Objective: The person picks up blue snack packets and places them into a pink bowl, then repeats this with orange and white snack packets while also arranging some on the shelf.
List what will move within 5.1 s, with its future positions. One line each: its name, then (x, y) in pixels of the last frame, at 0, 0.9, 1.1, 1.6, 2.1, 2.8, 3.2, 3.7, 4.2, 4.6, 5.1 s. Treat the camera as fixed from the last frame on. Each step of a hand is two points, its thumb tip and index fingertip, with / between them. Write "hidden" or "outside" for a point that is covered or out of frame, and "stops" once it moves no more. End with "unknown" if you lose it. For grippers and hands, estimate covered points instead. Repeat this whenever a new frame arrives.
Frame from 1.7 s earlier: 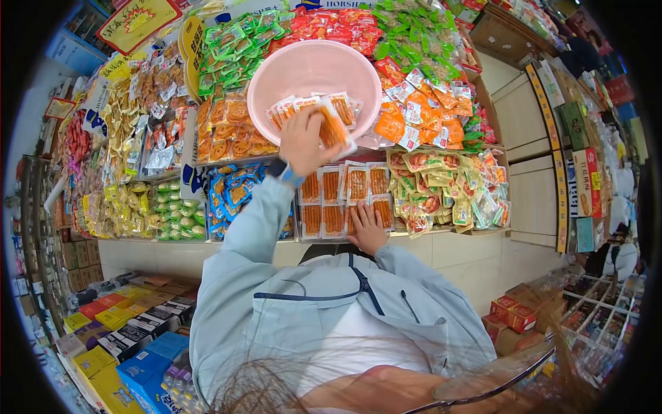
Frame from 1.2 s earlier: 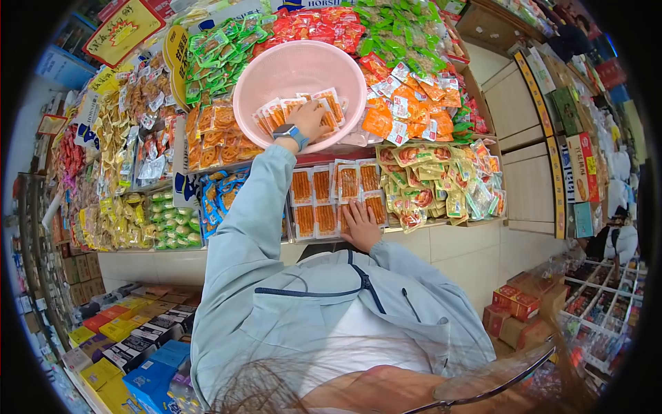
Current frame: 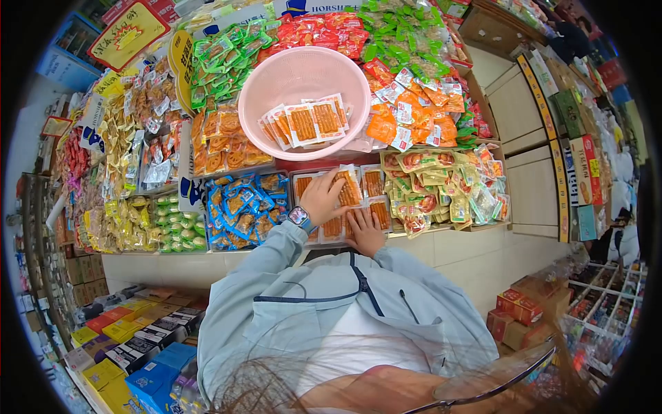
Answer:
clear packet of orange snack sticks: (348, 187) (297, 96) (298, 95) (294, 95) (294, 95) hidden hidden hidden hidden hidden hidden
clear packet of orange snack sticks: hidden (349, 184) (349, 184) (349, 184) (338, 189) (296, 92) stops
clear packet of orange snack sticks: (380, 214) (380, 214) (380, 214) (380, 214) (380, 214) (380, 214) (380, 214) (358, 177) (333, 113) stops
left hand: (348, 205)/(342, 178) (302, 98)/(293, 92) (295, 96)/(289, 88) (352, 199)/(355, 170) (343, 203)/(334, 173) (295, 102)/(283, 105) (326, 148)/(321, 133) (315, 242)/(314, 227) (318, 232)/(314, 218) (323, 224)/(319, 207) (323, 225)/(319, 207)
right hand: (346, 241)/(350, 213) (347, 242)/(349, 213) (346, 241)/(350, 213) (346, 242)/(350, 213) (346, 242)/(351, 213) (346, 243)/(349, 214) (347, 241)/(349, 212) (340, 194)/(350, 163) (328, 109)/(324, 94) (372, 194)/(369, 181) (377, 222)/(371, 196)

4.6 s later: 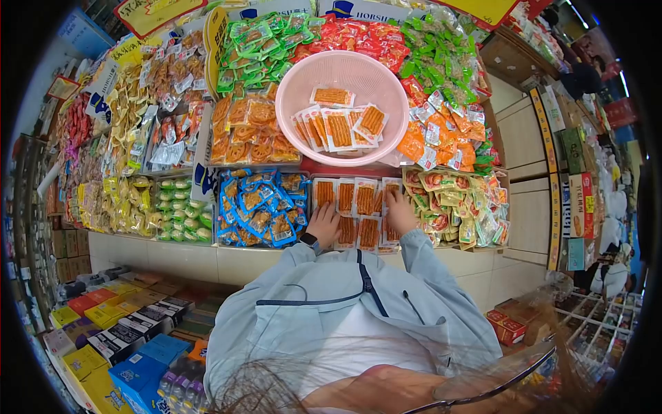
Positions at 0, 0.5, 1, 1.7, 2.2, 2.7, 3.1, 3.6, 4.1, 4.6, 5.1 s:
clear packet of orange snack sticks: (392, 226) (392, 226) (389, 223) (400, 149) (358, 103) stops
clear packet of orange snack sticks: (392, 193) (392, 193) (392, 193) (392, 193) (392, 193) (391, 191) (365, 187) (366, 119) (368, 118) (368, 118) hidden
clear packet of orange snack sticks: hidden hidden hidden (389, 230) (389, 230) (389, 230) (389, 230) (389, 230) (389, 230) (392, 201) (367, 116)
right hand: (391, 208)/(390, 194) (392, 235)/(390, 209) (390, 238)/(383, 217) (390, 167)/(395, 139) (390, 150)/(389, 144) (390, 209)/(384, 182) (363, 208)/(358, 168) (365, 130)/(367, 116) (384, 243)/(383, 213) (381, 216)/(392, 179) (362, 124)/(367, 99)

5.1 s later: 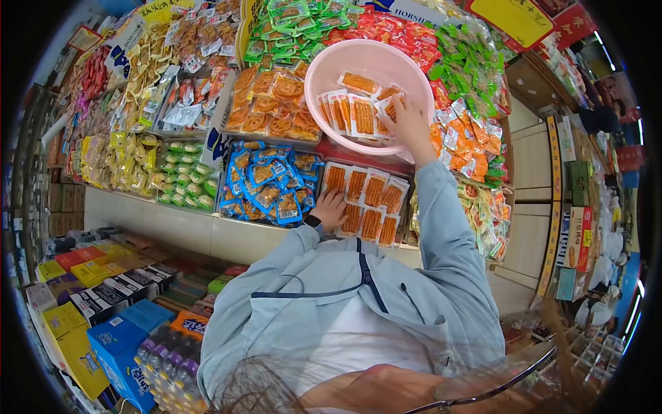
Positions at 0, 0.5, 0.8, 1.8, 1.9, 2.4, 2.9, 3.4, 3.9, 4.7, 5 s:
clear packet of orange snack sticks: (370, 224) (370, 224) (373, 224) (395, 121) (395, 121) (395, 121) hidden hidden hidden hidden hidden
clear packet of orange snack sticks: (374, 189) (374, 189) (374, 189) (374, 189) (374, 189) (370, 195) (396, 118) (399, 121) (399, 121) hidden hidden
clear packet of orange snack sticks: hidden hidden hidden hidden hidden hidden (374, 188) (374, 188) (368, 190) (402, 116) (402, 116)
right hand: (387, 115)/(396, 93) (368, 236)/(371, 209) (366, 240)/(371, 214) (388, 168)/(390, 158) (369, 196)/(373, 178) (358, 214)/(371, 183) (386, 130)/(398, 110) (366, 199)/(372, 177) (362, 207)/(368, 179) (390, 159)/(402, 142) (368, 238)/(371, 210)

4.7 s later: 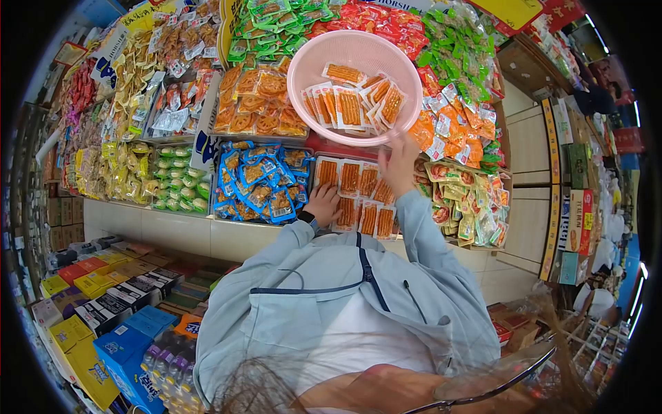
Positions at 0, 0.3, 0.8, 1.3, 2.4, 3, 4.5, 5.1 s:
clear packet of orange snack sticks: (368, 218) (368, 218) (365, 216) (395, 110) (372, 81) (386, 87) stops
clear packet of orange snack sticks: (386, 188) (386, 188) (386, 188) (386, 188) (386, 188) (389, 182) (377, 119) (377, 119)
left hand: (340, 212)/(337, 194) (340, 212)/(337, 195) (340, 212)/(337, 196) (340, 212)/(337, 195) (340, 213)/(337, 195) (340, 212)/(337, 195) (341, 216)/(337, 195) (349, 225)/(335, 200)
right hand: (380, 150)/(391, 132) (364, 231)/(365, 203) (363, 226)/(357, 206) (385, 120)/(407, 91) (370, 86)/(378, 72) (375, 198)/(383, 169) (384, 180)/(381, 172) (364, 234)/(372, 207)

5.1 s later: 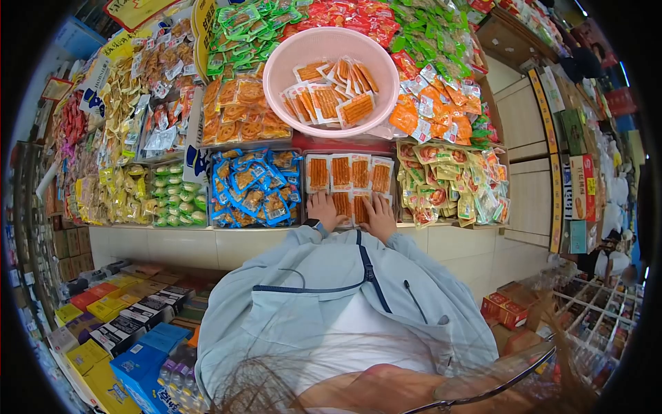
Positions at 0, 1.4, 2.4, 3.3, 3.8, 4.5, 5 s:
clear packet of orange snack sticks: (317, 205) (318, 148) (320, 98) hidden hidden hidden hidden
clear packet of orange snack sticks: hidden (325, 206) (316, 206) (314, 91) (313, 102) stops
left hand: (346, 219)/(328, 195) (309, 159)/(313, 154) (336, 212)/(326, 193) (320, 99)/(313, 85) (317, 108)/(310, 97) (338, 190)/(322, 173) (336, 182)/(322, 171)

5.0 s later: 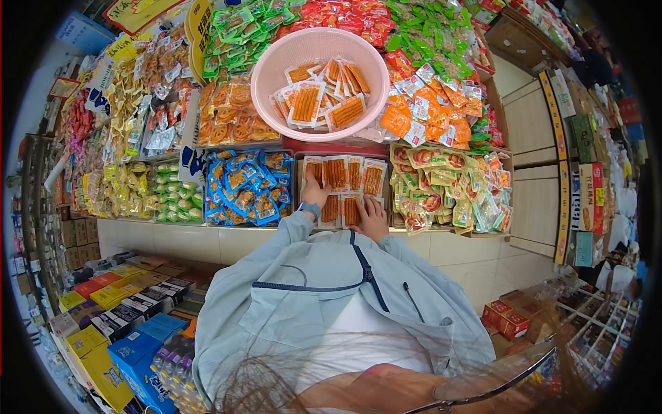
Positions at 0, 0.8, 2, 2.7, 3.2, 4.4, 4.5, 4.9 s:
clear packet of orange snack sticks: (312, 172) (305, 103) (315, 109) hidden hidden hidden hidden hidden
clear packet of orange snack sticks: hidden (314, 175) (319, 170) (314, 103) (319, 109) (319, 109) hidden hidden
clear packet of orange snack sticks: (310, 209) (310, 209) (310, 209) (310, 209) (310, 209) (319, 149) (317, 113) (323, 106)
left hand: (327, 185)/(314, 173) (300, 110)/(298, 100) (322, 178)/(311, 170) (307, 114)/(303, 88) (323, 180)/(324, 167) (303, 143)/(297, 136) (303, 119)/(297, 113) (332, 121)/(328, 117)

